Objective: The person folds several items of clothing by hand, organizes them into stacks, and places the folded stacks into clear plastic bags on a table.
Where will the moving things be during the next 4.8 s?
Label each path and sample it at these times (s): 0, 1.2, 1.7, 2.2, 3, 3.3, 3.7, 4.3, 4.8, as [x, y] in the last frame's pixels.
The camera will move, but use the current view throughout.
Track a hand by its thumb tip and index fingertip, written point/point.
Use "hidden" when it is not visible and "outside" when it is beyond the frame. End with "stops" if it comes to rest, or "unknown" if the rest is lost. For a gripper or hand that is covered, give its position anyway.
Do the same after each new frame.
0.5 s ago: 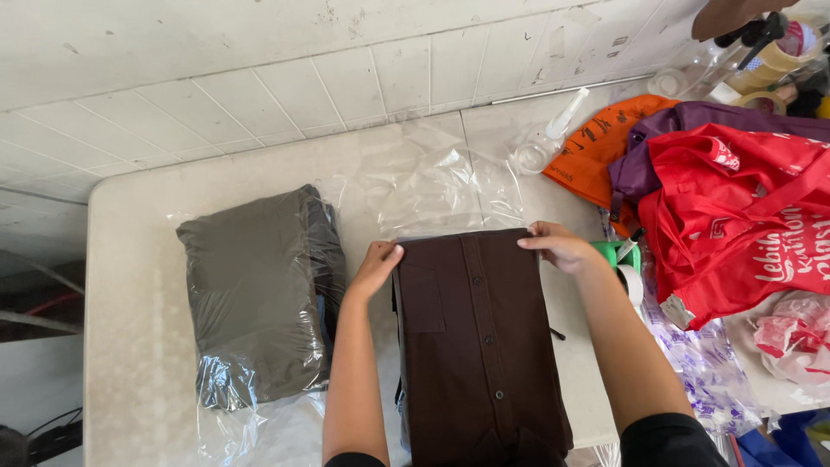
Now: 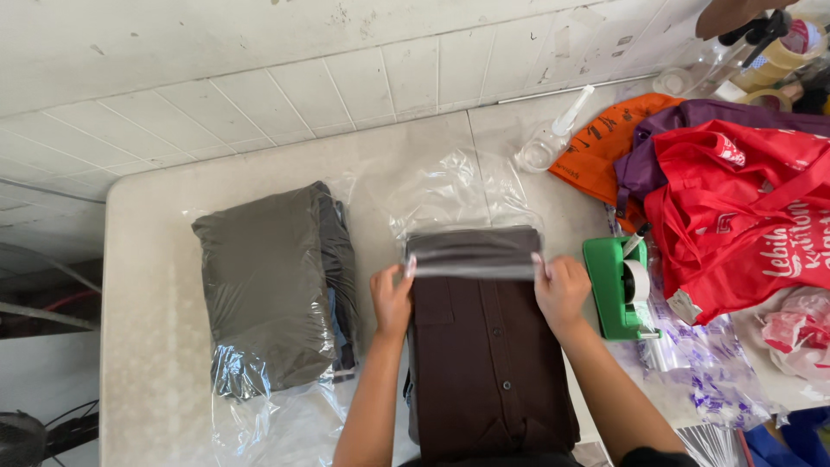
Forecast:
stack of folded shirts with dark brown top shirt: [488, 340] [488, 340] [488, 340] [488, 340] [488, 340] [483, 347] [485, 349] [481, 331] [485, 321]
clear plastic bag: [464, 214] [462, 235] [484, 246] [475, 271] [470, 291] [477, 287] stops
left hand: [414, 280]/[411, 278] [397, 298]/[398, 299] [407, 327]/[403, 316] [407, 349]/[407, 352] [401, 374]/[394, 367] [410, 372]/[408, 368] [418, 392]/[411, 384] [419, 407]/[420, 390] [420, 379]/[427, 378]
right hand: [540, 266]/[552, 290] [533, 318]/[535, 297] [555, 345]/[553, 341] [570, 375]/[569, 384] [562, 373]/[559, 364] [544, 365]/[541, 355] [536, 381]/[534, 386] [579, 407]/[580, 401] [566, 377]/[563, 356]

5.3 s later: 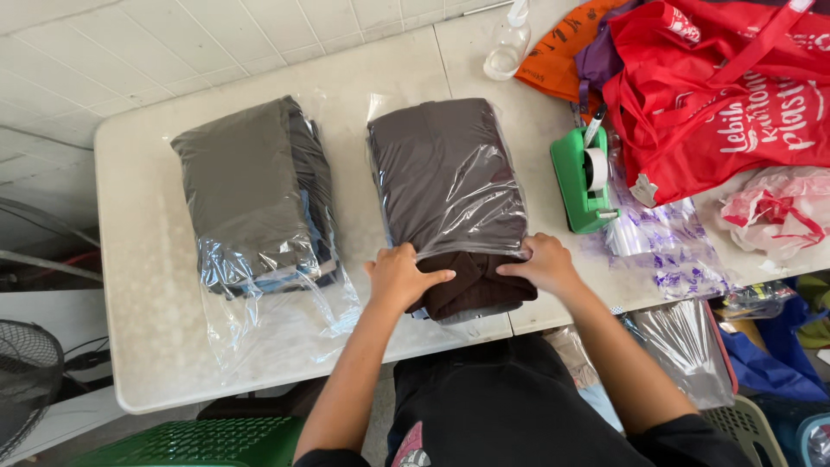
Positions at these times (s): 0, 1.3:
stack of folded shirts with dark brown top shirt: [450, 210] [454, 236]
clear plastic bag: [445, 179] [452, 232]
left hand: [454, 282]/[416, 273] [446, 344]/[425, 352]
right hand: [501, 282]/[530, 271] [531, 345]/[550, 348]

